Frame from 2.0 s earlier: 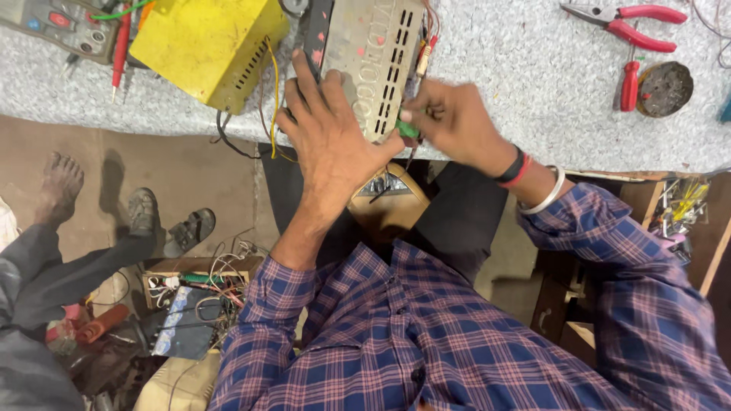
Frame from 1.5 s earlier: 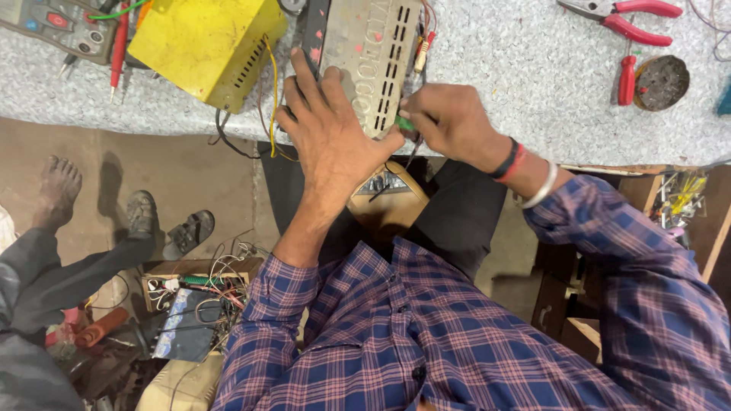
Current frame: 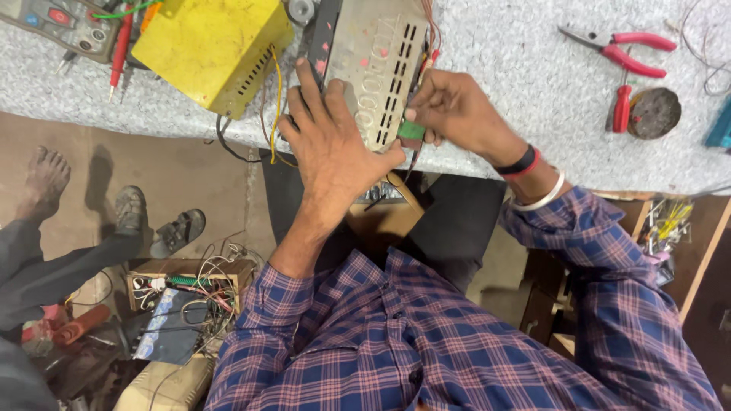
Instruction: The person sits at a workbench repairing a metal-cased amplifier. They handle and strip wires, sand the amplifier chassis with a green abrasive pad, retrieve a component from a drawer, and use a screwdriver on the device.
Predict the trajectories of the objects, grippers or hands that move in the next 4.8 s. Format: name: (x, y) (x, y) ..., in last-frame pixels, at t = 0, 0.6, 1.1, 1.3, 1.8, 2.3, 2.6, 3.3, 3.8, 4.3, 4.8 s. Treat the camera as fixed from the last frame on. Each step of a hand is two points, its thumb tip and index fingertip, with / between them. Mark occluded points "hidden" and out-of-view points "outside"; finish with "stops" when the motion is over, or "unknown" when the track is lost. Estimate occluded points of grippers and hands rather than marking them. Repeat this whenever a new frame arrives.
green and maroon sandpaper piece: (411, 129) (411, 124) (420, 116) (416, 120) (423, 120) (418, 121) stops

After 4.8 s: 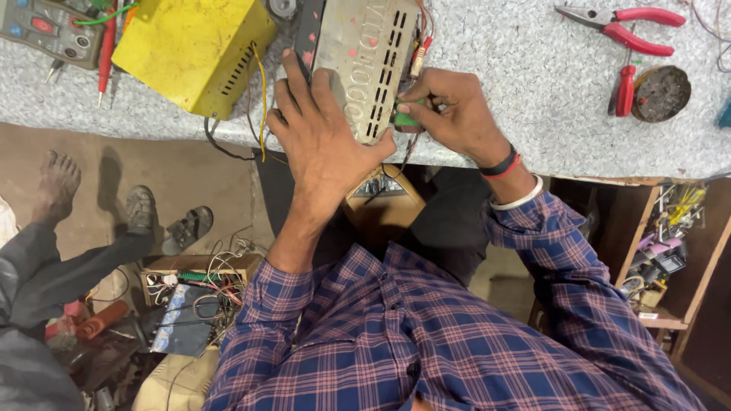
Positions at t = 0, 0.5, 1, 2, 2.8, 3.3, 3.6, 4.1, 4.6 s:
right hand: (404, 107)/(409, 102) (397, 104)/(404, 100) (398, 107)/(405, 102) (407, 107)/(406, 103) (403, 110)/(404, 99) (409, 111)/(410, 103) (424, 117)/(410, 108) (404, 116)/(405, 110) (416, 125)/(414, 114)

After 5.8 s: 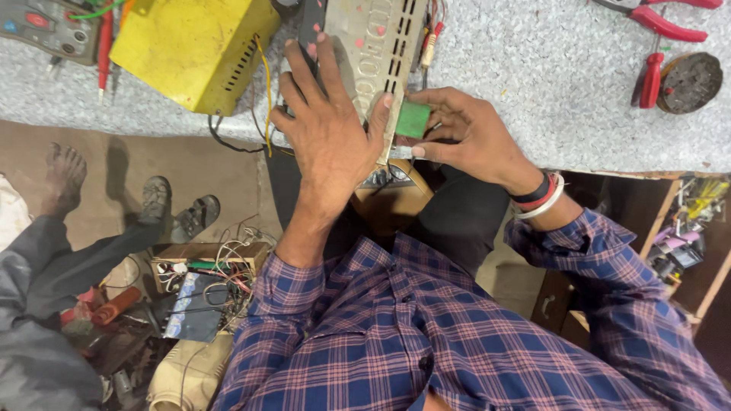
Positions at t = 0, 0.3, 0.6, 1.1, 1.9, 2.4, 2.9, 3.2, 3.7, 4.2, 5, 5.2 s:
metal-cased Videocon amplifier: (365, 55) (362, 65) (361, 67) (361, 65) (354, 62) (355, 52) (358, 51) (356, 48) stops
green and maroon sandpaper piece: (412, 119) (433, 106) (413, 108) (419, 107) (417, 72) (415, 77) (413, 90) (413, 96) (415, 82) (425, 86) (414, 84) (404, 80)
left hand: (387, 95)/(316, 38) (388, 96)/(312, 40) (386, 95)/(314, 44) (400, 117)/(310, 42) (392, 104)/(307, 39) (389, 103)/(307, 43) (388, 105)/(306, 45) (387, 102)/(303, 48) (390, 96)/(300, 43) (394, 97)/(301, 42) (387, 96)/(300, 48) (386, 96)/(291, 45)
right hand: (417, 145)/(413, 103) (431, 100)/(431, 107) (416, 99)/(409, 98) (418, 96)/(411, 89) (418, 65)/(418, 51) (417, 63)/(423, 62) (413, 65)/(421, 67) (410, 75)/(412, 71) (416, 68)/(419, 63) (432, 67)/(412, 64) (432, 68)/(423, 61) (424, 63)/(413, 60)

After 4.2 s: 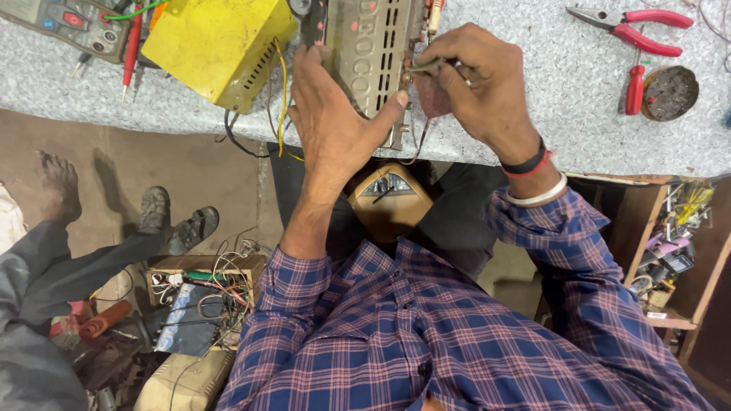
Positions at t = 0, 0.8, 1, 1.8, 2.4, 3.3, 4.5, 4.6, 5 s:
green and maroon sandpaper piece: (429, 87) (419, 86) (410, 80) (428, 90) (461, 71) (462, 51) (418, 55) (420, 45) (428, 58)
right hand: (436, 70)/(419, 65) (436, 72)/(428, 64) (429, 66)/(420, 61) (427, 74)/(428, 63) (465, 61)/(454, 59) (460, 41)/(465, 17) (431, 73)/(413, 59) (428, 74)/(415, 56) (429, 67)/(436, 48)

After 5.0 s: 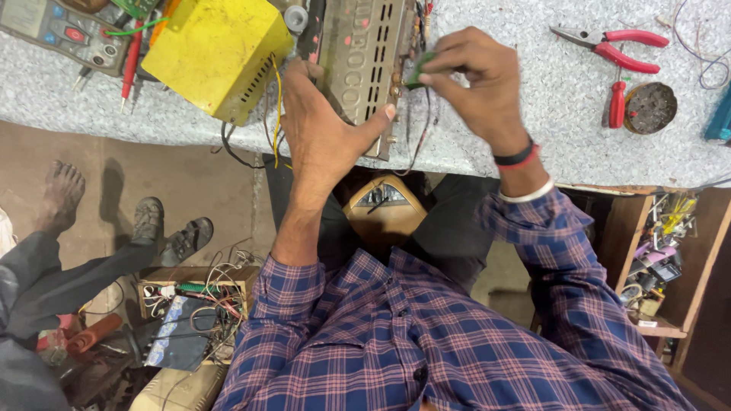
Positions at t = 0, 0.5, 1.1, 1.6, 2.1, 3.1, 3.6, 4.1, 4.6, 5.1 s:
metal-cased Videocon amplifier: (361, 63) (364, 62) (366, 65) (367, 65) (369, 67) (376, 69) (367, 72) stops
green and maroon sandpaper piece: (419, 73) (413, 69) (416, 68) (419, 68) (425, 112) (424, 122) (415, 120) (421, 117) stops
left hand: (388, 109)/(312, 65) (392, 114)/(304, 58) (397, 116)/(311, 60) (401, 117)/(328, 69) (406, 121)/(336, 74) (406, 127)/(342, 83) stops
right hand: (421, 81)/(427, 64) (410, 75)/(414, 55) (415, 97)/(418, 76) (422, 98)/(419, 79) (422, 98)/(426, 92) (420, 106)/(425, 106) (410, 103)/(412, 105) (415, 102)/(421, 87) (417, 107)/(421, 86) (420, 109)/(417, 94)

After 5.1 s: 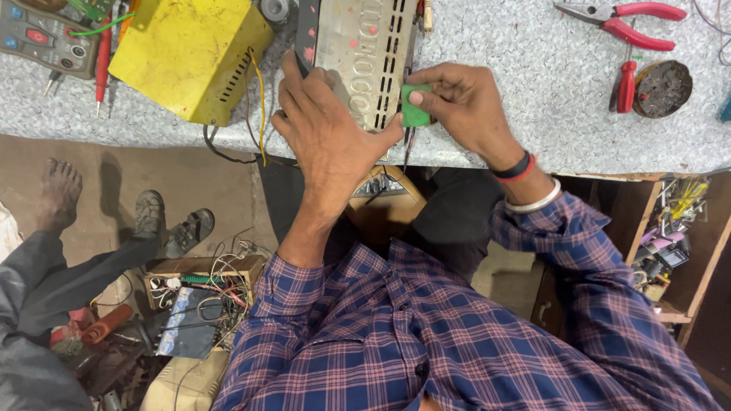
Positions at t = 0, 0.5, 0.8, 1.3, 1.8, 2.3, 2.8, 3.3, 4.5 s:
green and maroon sandpaper piece: (416, 105) (410, 108) (408, 107) (409, 108) (411, 110) (416, 102) (429, 110) (417, 109) (427, 119)
left hand: (395, 117)/(325, 76) (393, 115)/(323, 74) (394, 114)/(324, 73) (394, 114)/(326, 76) (396, 111)/(323, 73) (395, 115)/(321, 71) (395, 116)/(321, 71) (396, 114)/(320, 68) (395, 123)/(312, 54)
right hand: (413, 99)/(409, 82) (407, 93)/(408, 86) (413, 95)/(408, 87) (415, 93)/(408, 88) (420, 96)/(413, 91) (410, 94)/(410, 78) (428, 96)/(422, 88) (427, 96)/(423, 92) (429, 102)/(429, 99)

